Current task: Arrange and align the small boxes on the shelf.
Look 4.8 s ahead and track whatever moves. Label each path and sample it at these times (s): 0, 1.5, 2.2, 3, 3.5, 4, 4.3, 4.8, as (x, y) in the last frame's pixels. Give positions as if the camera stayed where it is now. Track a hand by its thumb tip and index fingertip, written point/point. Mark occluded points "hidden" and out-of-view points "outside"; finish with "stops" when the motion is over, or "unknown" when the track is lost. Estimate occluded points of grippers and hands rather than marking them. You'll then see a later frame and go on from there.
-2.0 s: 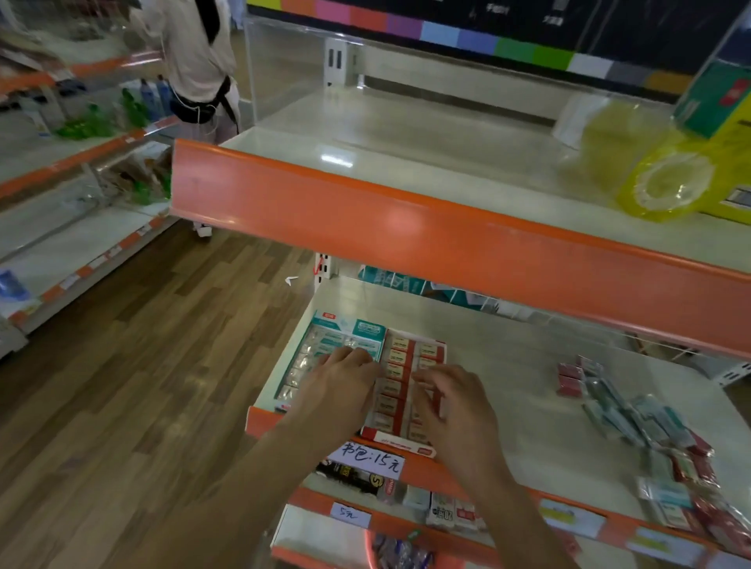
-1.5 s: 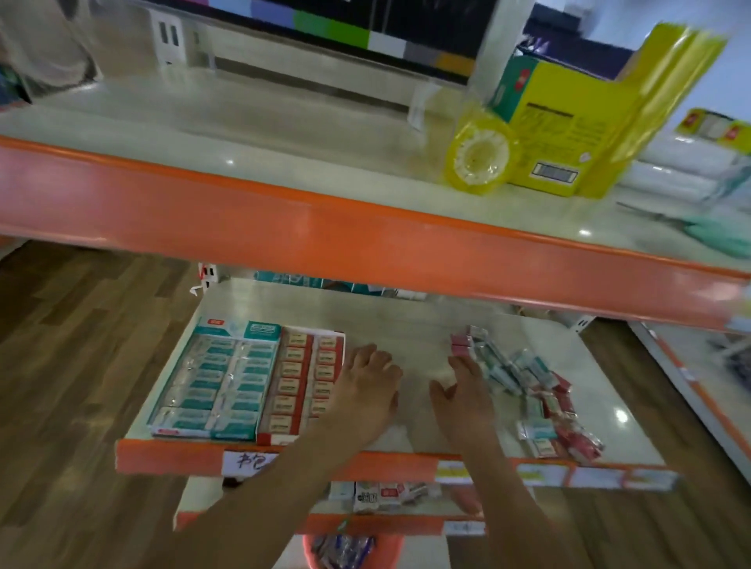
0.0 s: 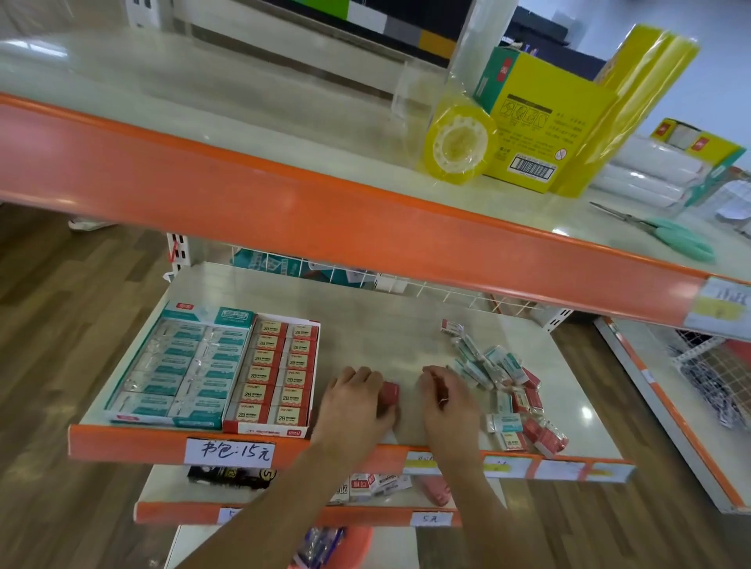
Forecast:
small red eraser box: (388, 394) (356, 361) (277, 328) (274, 325) stops
small red eraser box: (440, 389) (392, 365) (302, 328) stops
small teal eraser box: hidden hidden hidden hidden hidden hidden (462, 389) (443, 391)
left hand: (395, 402)/(379, 392) (349, 365)/(360, 338) (269, 324)/(282, 316) (283, 334)/(289, 314) (376, 372)/(383, 353) (453, 404)/(468, 366) (443, 398)/(446, 379) (386, 390)/(403, 374)
right hand: (426, 377)/(423, 372) (384, 372)/(391, 355) (302, 331)/(305, 324) (322, 321)/(322, 305) (411, 363)/(415, 345) (463, 401)/(469, 377) (451, 399)/(467, 376) (444, 395)/(437, 369)

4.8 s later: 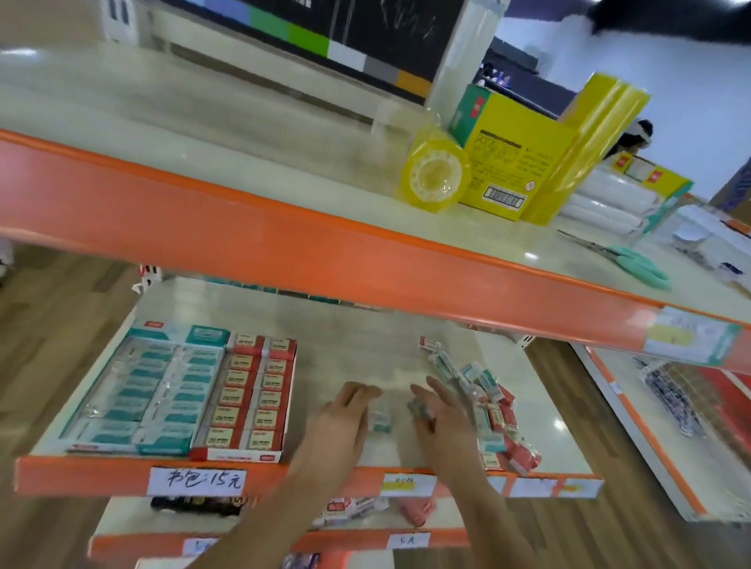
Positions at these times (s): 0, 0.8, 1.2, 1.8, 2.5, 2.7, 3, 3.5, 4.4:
small teal eraser box: (378, 421) (375, 418) (368, 410) (366, 407) (370, 407) (350, 391) (231, 368) (143, 347) (147, 349)
small teal eraser box: (420, 409) (410, 404) (405, 408) (401, 399) (401, 401) (383, 382) (297, 371) (188, 357) (197, 354)
left hand: (362, 411)/(380, 394) (361, 418)/(372, 387) (346, 408)/(363, 389) (351, 407)/(363, 385) (354, 411)/(372, 381) (331, 392)/(350, 366) (210, 368)/(229, 342) (138, 356)/(154, 338) (333, 375)/(346, 358)
right hand: (421, 414)/(414, 387) (418, 412)/(415, 396) (420, 409)/(414, 397) (412, 408)/(408, 386) (401, 413)/(404, 394) (384, 393)/(389, 377) (293, 381)/(296, 369) (191, 362)/(196, 350) (376, 376)/(375, 362)

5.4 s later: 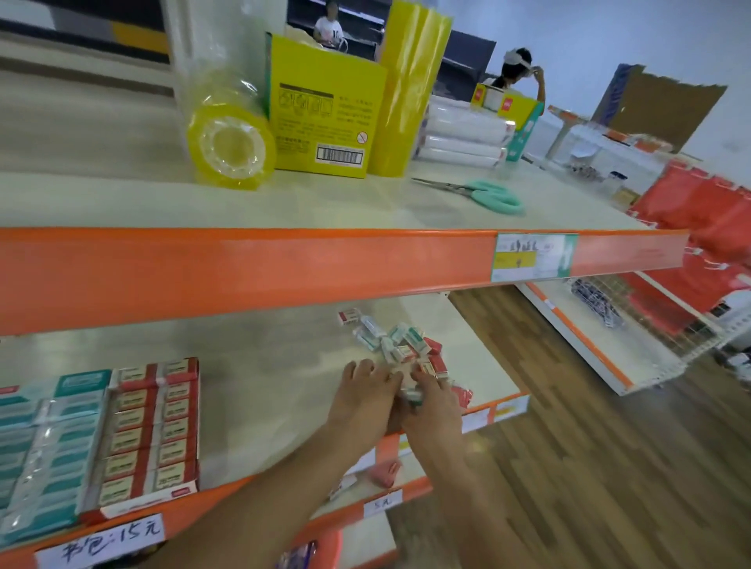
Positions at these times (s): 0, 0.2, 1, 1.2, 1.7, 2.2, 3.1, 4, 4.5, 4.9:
small teal eraser box: hidden (358, 396) (314, 400) (309, 400) (316, 407) (316, 404) (121, 412) outside outside outside
small teal eraser box: (411, 393) (383, 397) (363, 399) (361, 399) (358, 398) (367, 393) (216, 391) (70, 420) (64, 423) (61, 429)
left hand: (396, 401)/(398, 370) (338, 402)/(342, 388) (304, 400)/(302, 377) (299, 399)/(298, 382) (307, 414)/(312, 384) (304, 410)/(302, 377) (96, 426)/(114, 396) (4, 455)/(7, 425) (37, 446)/(19, 408) (162, 408)/(173, 374)
right hand: (409, 402)/(412, 374) (374, 397)/(370, 380) (360, 409)/(358, 382) (361, 411)/(357, 384) (362, 410)/(357, 383) (372, 404)/(363, 380) (216, 401)/(204, 380) (52, 436)/(58, 420) (74, 426)/(65, 401) (249, 382)/(241, 372)

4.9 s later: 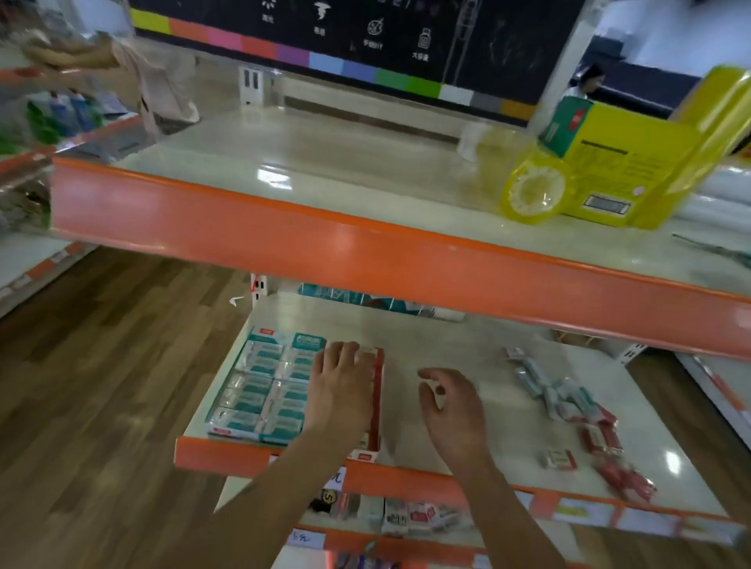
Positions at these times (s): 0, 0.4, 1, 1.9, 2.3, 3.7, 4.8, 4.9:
small red eraser box: (560, 460) (559, 458) (558, 456) (477, 429) (478, 426) (346, 357) (339, 361) (339, 361)
small red eraser box: hidden hidden hidden (517, 429) (521, 433) (369, 364) stops
small red eraser box: hidden hidden hidden (595, 438) (595, 438) (595, 438) (584, 433) (571, 456)
left hand: (360, 382)/(370, 357) (462, 425)/(467, 405) (555, 463)/(556, 457) (488, 435)/(485, 411) (481, 434)/(483, 407) (341, 377)/(357, 355) (508, 447)/(515, 423) (505, 444)/(510, 425)
right hand: (424, 385)/(418, 373) (506, 425)/(507, 408) (588, 474)/(586, 447) (529, 425)/(521, 419) (508, 440)/(518, 422) (368, 375)/(374, 356) (562, 453)/(568, 432) (551, 449)/(550, 443)

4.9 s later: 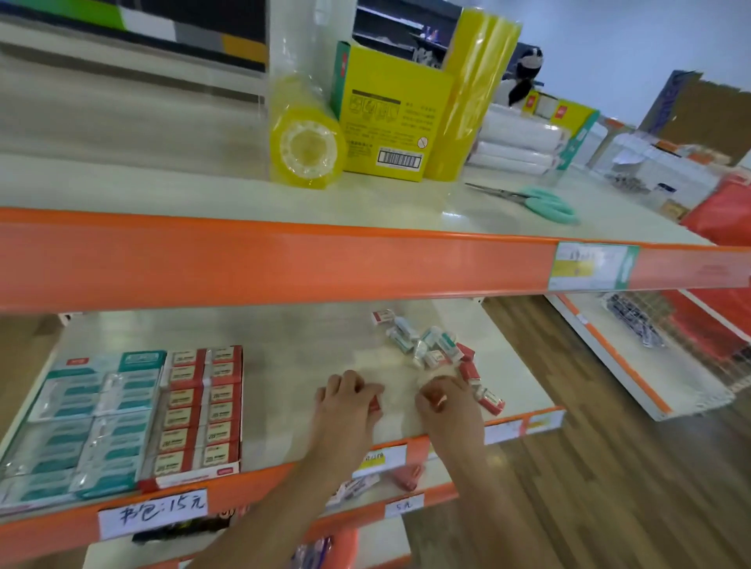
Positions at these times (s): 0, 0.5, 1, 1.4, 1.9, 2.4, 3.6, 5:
small red eraser box: (374, 404) (368, 399) (338, 385) (223, 377) (184, 392) hidden (179, 393) hidden
small red eraser box: (438, 399) (414, 401) (375, 390) (269, 387) (225, 386) hidden (220, 390) hidden
small teal eraser box: hidden hidden hidden hidden hidden hidden (389, 381) (287, 378)
small red eraser box: (434, 359) (434, 359) (434, 359) (434, 359) (434, 359) (434, 359) (424, 375) (323, 374)
left hand: (378, 407)/(381, 387) (371, 406)/(368, 374) (339, 394)/(337, 364) (217, 386)/(221, 357) (171, 405)/(182, 387) (258, 388)/(271, 368) (389, 393)/(391, 363) (270, 387)/(281, 356)
right hand: (421, 398)/(420, 393) (408, 410)/(411, 382) (370, 399)/(378, 387) (259, 391)/(264, 383) (213, 398)/(216, 385) (293, 372)/(286, 367) (407, 385)/(425, 350) (317, 378)/(324, 370)

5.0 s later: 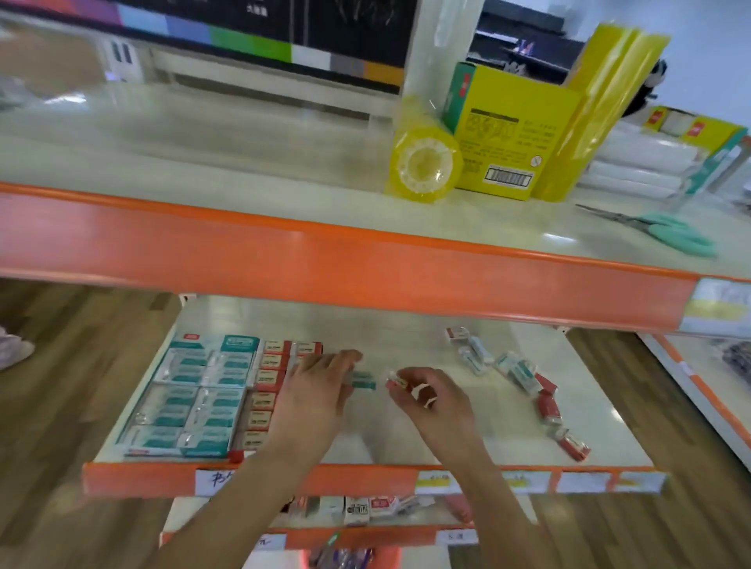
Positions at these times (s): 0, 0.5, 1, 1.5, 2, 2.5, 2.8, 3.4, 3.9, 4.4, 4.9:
small teal eraser box: (363, 380) (201, 388) hidden hidden hidden hidden hidden hidden hidden hidden hidden
small red eraser box: (397, 382) (292, 396) (297, 398) hidden hidden hidden hidden hidden hidden hidden hidden
small teal eraser box: hidden hidden hidden hidden hidden hidden (438, 405) (428, 407) (425, 406) (418, 402) (316, 396)
small teal eraser box: hidden hidden hidden hidden hidden (479, 358) (465, 405) (466, 414) (459, 414) (460, 410) (375, 398)
left hand: (346, 387)/(359, 358) (190, 396)/(203, 376) (202, 405)/(216, 374) (323, 385)/(337, 370) (442, 394)/(446, 375) (472, 381)/(481, 350) (442, 411)/(439, 381) (418, 423)/(419, 387) (406, 398)/(406, 401) (407, 411)/(415, 385) (298, 406)/(314, 371)
right hand: (390, 385)/(397, 379) (285, 405)/(294, 398) (318, 400)/(317, 395) (408, 386)/(408, 371) (458, 388)/(473, 363) (475, 386)/(478, 353) (454, 417)/(470, 374) (456, 418)/(462, 388) (465, 429)/(450, 400) (463, 420)/(465, 402) (374, 411)/(378, 391)

